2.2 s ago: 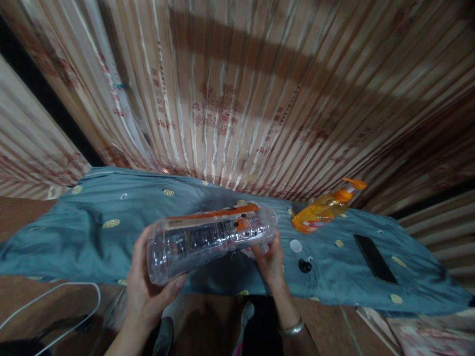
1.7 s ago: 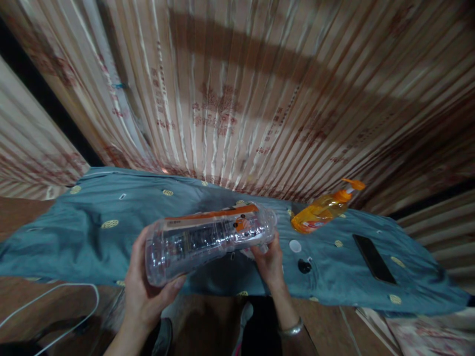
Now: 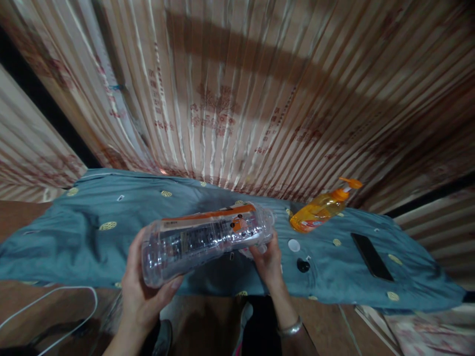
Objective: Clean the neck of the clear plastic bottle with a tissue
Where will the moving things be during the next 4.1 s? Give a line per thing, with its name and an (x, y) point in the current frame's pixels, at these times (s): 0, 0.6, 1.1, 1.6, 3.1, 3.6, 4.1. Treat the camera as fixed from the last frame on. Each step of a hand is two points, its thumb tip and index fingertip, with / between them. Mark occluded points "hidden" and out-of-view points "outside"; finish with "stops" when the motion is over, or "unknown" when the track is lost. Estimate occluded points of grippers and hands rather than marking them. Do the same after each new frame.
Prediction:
right hand: (250, 240)/(258, 226) (249, 240)/(259, 224) (250, 240)/(258, 225) (249, 240)/(270, 221) unknown

